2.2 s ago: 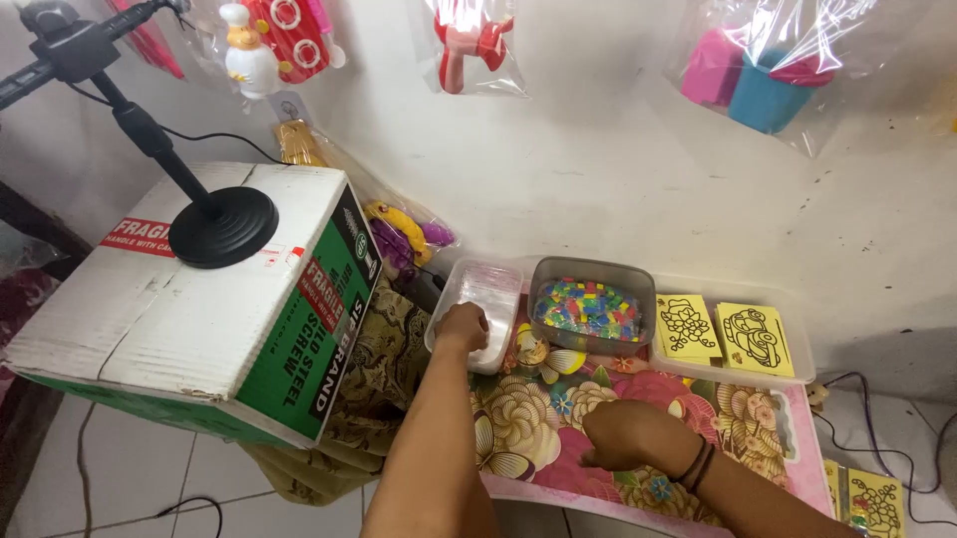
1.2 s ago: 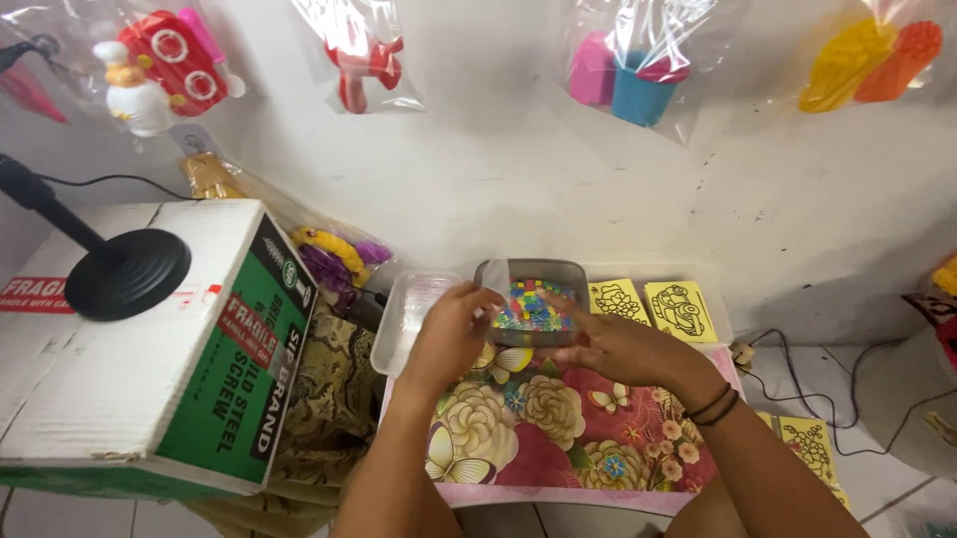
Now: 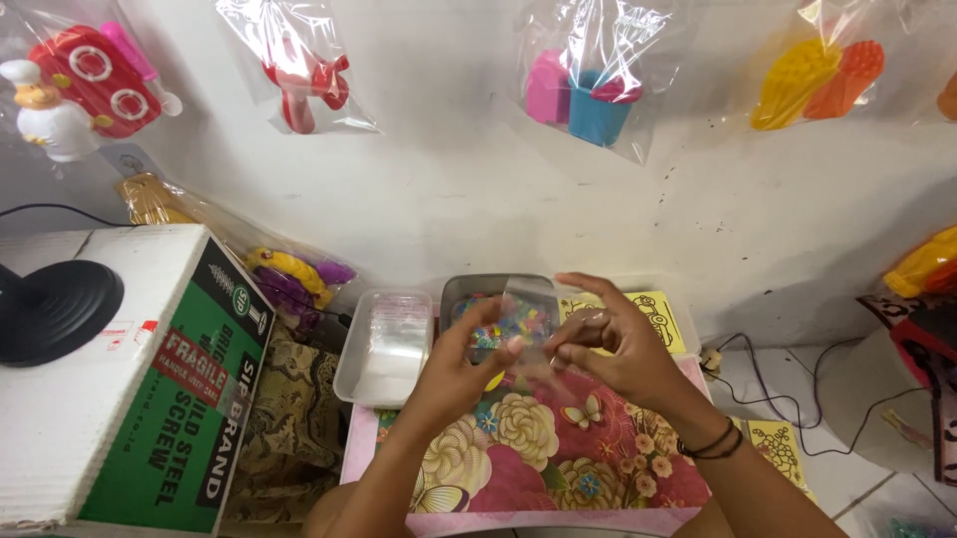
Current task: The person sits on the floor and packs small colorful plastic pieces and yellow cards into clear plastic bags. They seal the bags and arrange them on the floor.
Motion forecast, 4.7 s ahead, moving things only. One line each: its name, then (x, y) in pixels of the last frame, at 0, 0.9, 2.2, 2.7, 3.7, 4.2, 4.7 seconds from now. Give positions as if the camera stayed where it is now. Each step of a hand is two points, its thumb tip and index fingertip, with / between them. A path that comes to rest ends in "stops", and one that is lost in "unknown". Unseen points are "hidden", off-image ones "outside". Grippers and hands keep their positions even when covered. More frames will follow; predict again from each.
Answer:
clear plastic bag: (529, 321) (532, 336) (534, 362) (533, 365) (521, 342) (522, 349) (534, 365)
left hand: (527, 342)/(506, 303) (528, 369)/(513, 361) (509, 394)/(509, 354) (508, 403)/(509, 351) (490, 381)/(487, 322) (496, 360)/(478, 311) (507, 381)/(507, 368)
right hand: (565, 355)/(562, 274) (550, 363)/(557, 357) (558, 386)/(521, 344) (568, 336)/(534, 355) (586, 317)/(531, 324) (582, 322)/(531, 347) (568, 328)/(527, 356)

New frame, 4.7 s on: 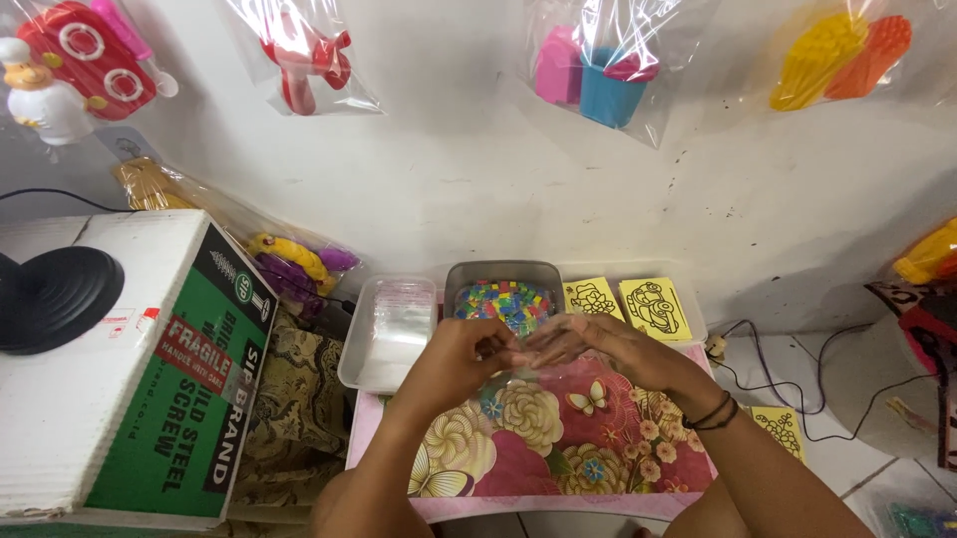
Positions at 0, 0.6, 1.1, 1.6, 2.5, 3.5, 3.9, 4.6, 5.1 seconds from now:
clear plastic bag: (541, 350) (516, 313) (520, 313) (518, 313) (517, 315) (517, 322) (516, 312) (530, 321) (541, 340)
yellow card with flower drawing: (591, 299) (594, 310) (590, 310) (589, 309) (589, 306) (588, 291) (591, 300) (591, 306) (581, 331)
left hand: (514, 365)/(513, 353) (493, 338)/(478, 326) (489, 336)/(480, 326) (487, 336)/(480, 328) (483, 341)/(477, 332) (486, 339)/(481, 332) (485, 336)/(482, 333) (484, 338)/(486, 340) (491, 343)/(495, 344)
right hand: (577, 312)/(534, 340) (620, 295)/(613, 295) (613, 321)/(622, 309) (609, 324)/(621, 327) (604, 325)/(613, 309) (617, 273)/(606, 257) (615, 273)/(604, 262) (613, 279)/(602, 269) (597, 291)/(580, 286)

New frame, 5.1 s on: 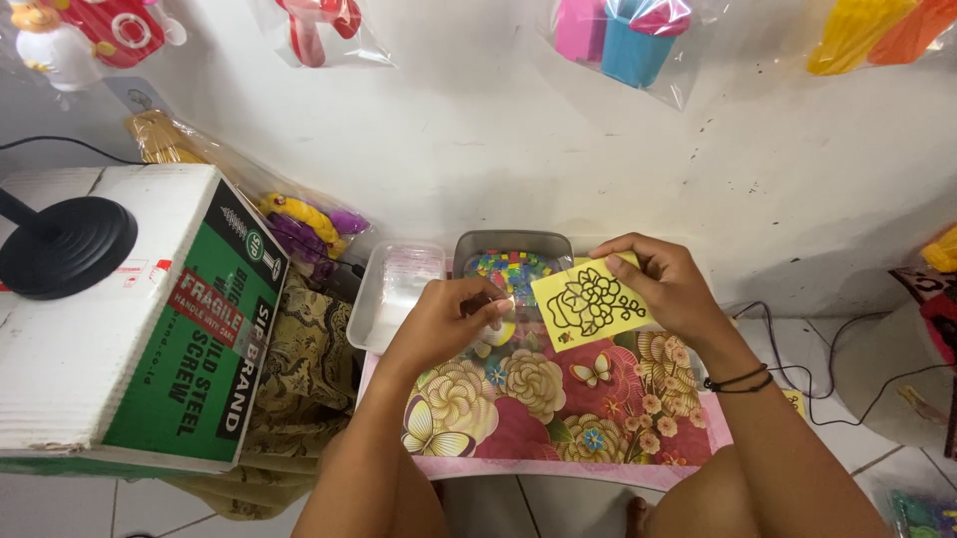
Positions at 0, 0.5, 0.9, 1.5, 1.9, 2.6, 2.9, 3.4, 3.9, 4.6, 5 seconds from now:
clear plastic bag: (550, 308) (549, 322) (542, 295) (537, 295) (531, 306) (527, 315) (525, 317) (523, 317) (519, 323) (515, 329) (528, 292)
yellow card with flower drawing: (592, 300) (563, 317) (548, 290) (540, 293) (530, 307) (524, 320) (521, 321) (519, 323) (512, 332) (508, 339) (522, 297)
left hand: (500, 308)/(503, 309) (508, 323)/(511, 322) (501, 310)/(503, 308) (498, 301)/(500, 301) (497, 305)/(501, 302) (502, 306)/(504, 304) (500, 305)/(504, 304) (499, 306)/(503, 304) (506, 308)/(509, 307) (509, 311)/(510, 309) (495, 284)/(485, 252)
right hand: (611, 260)/(594, 255) (574, 286)/(560, 263) (592, 273)/(597, 236) (582, 283)/(581, 257) (572, 297)/(569, 273) (561, 309)/(559, 296) (568, 301)/(565, 295) (564, 304)/(557, 293) (557, 316)/(550, 308) (552, 327)/(545, 313) (577, 290)/(573, 267)

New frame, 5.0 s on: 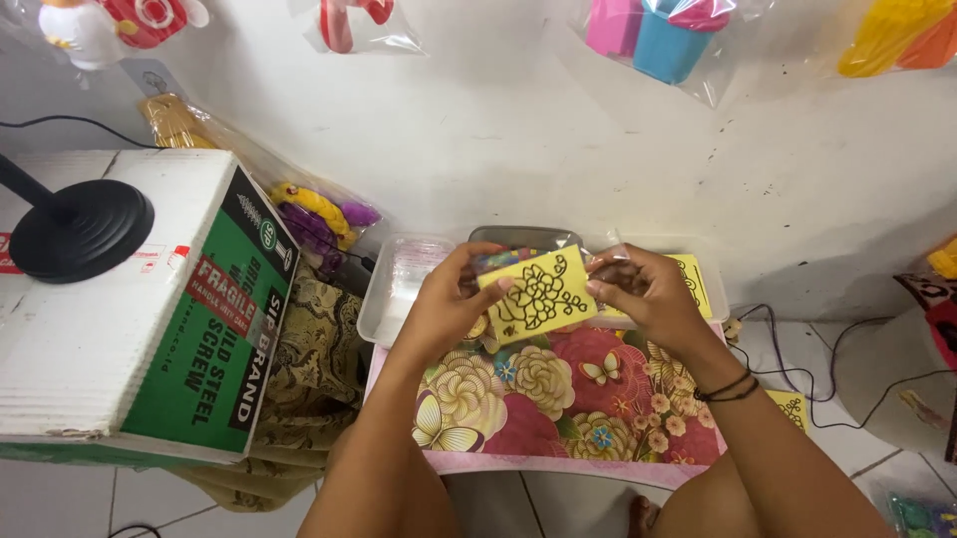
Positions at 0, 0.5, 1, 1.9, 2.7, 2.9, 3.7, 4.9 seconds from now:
clear plastic bag: (544, 290) (544, 288) (541, 286) (501, 260) (483, 247) (481, 248) (499, 254) (551, 291)
yellow card with flower drawing: (538, 294) (533, 292) (525, 288) (485, 258) (468, 250) (468, 251) (482, 257) (540, 294)
small packet of colorful pieces: hidden hidden hidden hidden hidden hidden (600, 262) (569, 273)
left hand: (513, 281)/(503, 248) (505, 288)/(499, 276) (510, 288)/(505, 263) (461, 265)/(460, 235) (447, 263)/(438, 237) (446, 263)/(438, 238) (461, 267)/(455, 240) (536, 286)/(527, 282)
right hand: (593, 289)/(589, 266) (593, 291)/(591, 269) (587, 293)/(584, 281) (605, 259)/(606, 251) (536, 304)/(546, 308) (535, 301)/(545, 303) (615, 257)/(617, 225) (597, 282)/(607, 269)

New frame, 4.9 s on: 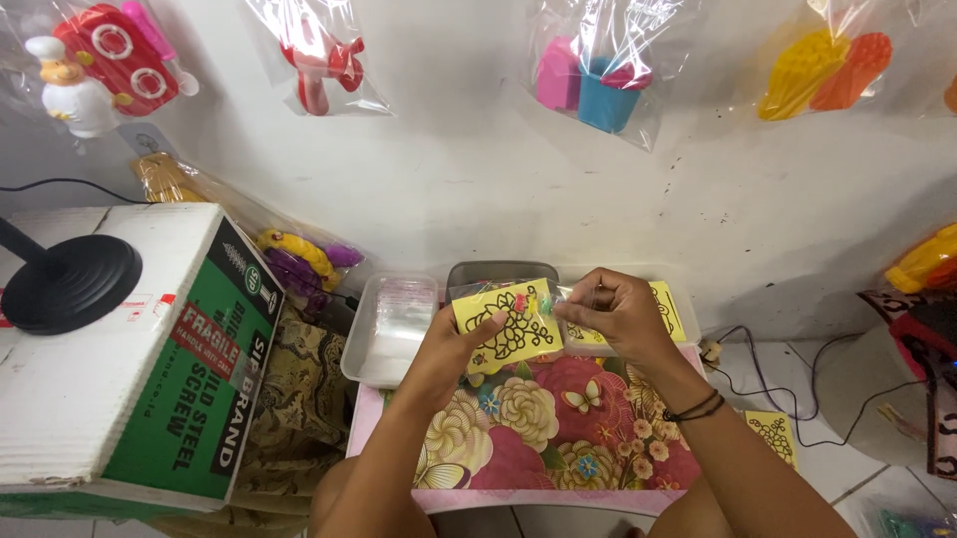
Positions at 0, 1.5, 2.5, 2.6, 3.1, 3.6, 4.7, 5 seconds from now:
clear plastic bag: (519, 321) (540, 352) (442, 288) (448, 290) (462, 298) (460, 298) (473, 302) (498, 314)
yellow card with flower drawing: (508, 324) (528, 353) (433, 293) (439, 295) (450, 302) (450, 302) (461, 307) (491, 318)
small packet of colorful pieces: (534, 303) (514, 322) (400, 276) (409, 277) (423, 279) (422, 280) (432, 283) (465, 291)
left hand: (503, 317)/(497, 314) (497, 335)/(506, 345) (405, 273)/(406, 288) (413, 277)/(418, 288) (422, 280)/(433, 291) (423, 282)/(436, 292) (433, 281)/(429, 296) (456, 288)/(455, 302)
right hand: (560, 310)/(570, 297) (532, 327)/(546, 336) (500, 365)/(482, 344) (497, 371)/(467, 345) (489, 381)/(462, 358) (477, 365)/(465, 359) (586, 270)/(578, 263) (576, 285)/(566, 276)

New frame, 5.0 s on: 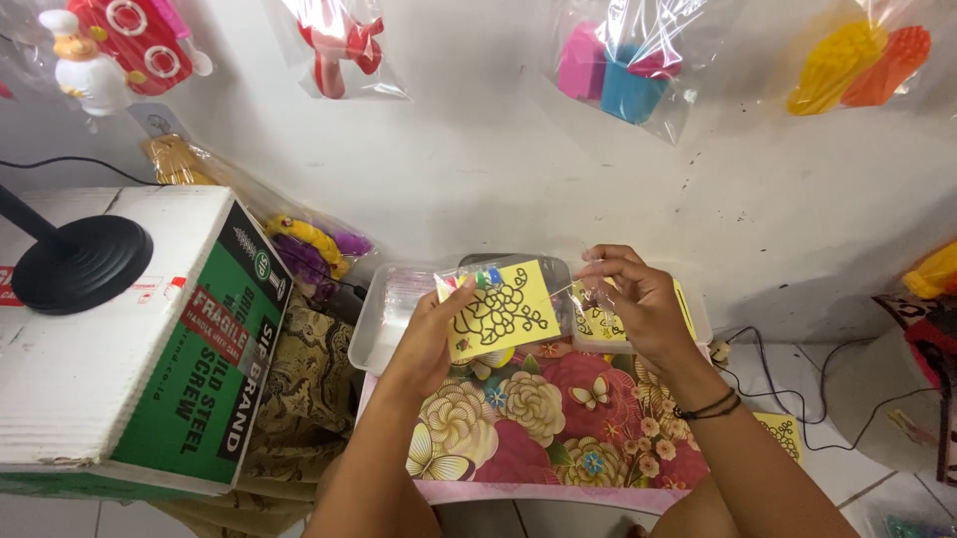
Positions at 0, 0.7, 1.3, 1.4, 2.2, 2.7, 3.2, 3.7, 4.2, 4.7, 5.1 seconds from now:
clear plastic bag: (508, 305) (520, 309) (518, 309) (518, 308) (518, 310) (516, 310) (511, 306) (565, 281) (545, 320) stops
yellow card with flower drawing: (501, 309) (511, 314) (508, 313) (508, 311) (506, 313) (506, 315) (502, 309) (559, 300) (548, 339) (544, 335) (542, 326)
small packet of colorful pieces: (476, 281) (486, 286) (482, 286) (482, 285) (483, 288) (482, 288) (478, 285) (541, 305) (536, 351) (532, 345) (533, 336)
left hand: (467, 278)/(465, 292) (512, 330)/(500, 301) (509, 330)/(496, 297) (507, 329)/(494, 296) (507, 330)/(494, 297) (508, 329)/(495, 297) (505, 322)/(490, 296) (520, 353)/(497, 320) (501, 307)/(490, 268) (500, 304)/(497, 293) (497, 307)/(503, 299)
right hand: (590, 278)/(580, 269) (563, 303)/(561, 293) (571, 307)/(564, 294) (568, 310)/(563, 297) (604, 282)/(552, 284) (616, 276)/(537, 311) (572, 325)/(544, 298) (600, 277)/(629, 224) (578, 307)/(590, 240) (576, 303)/(571, 268) (572, 303)/(565, 287)

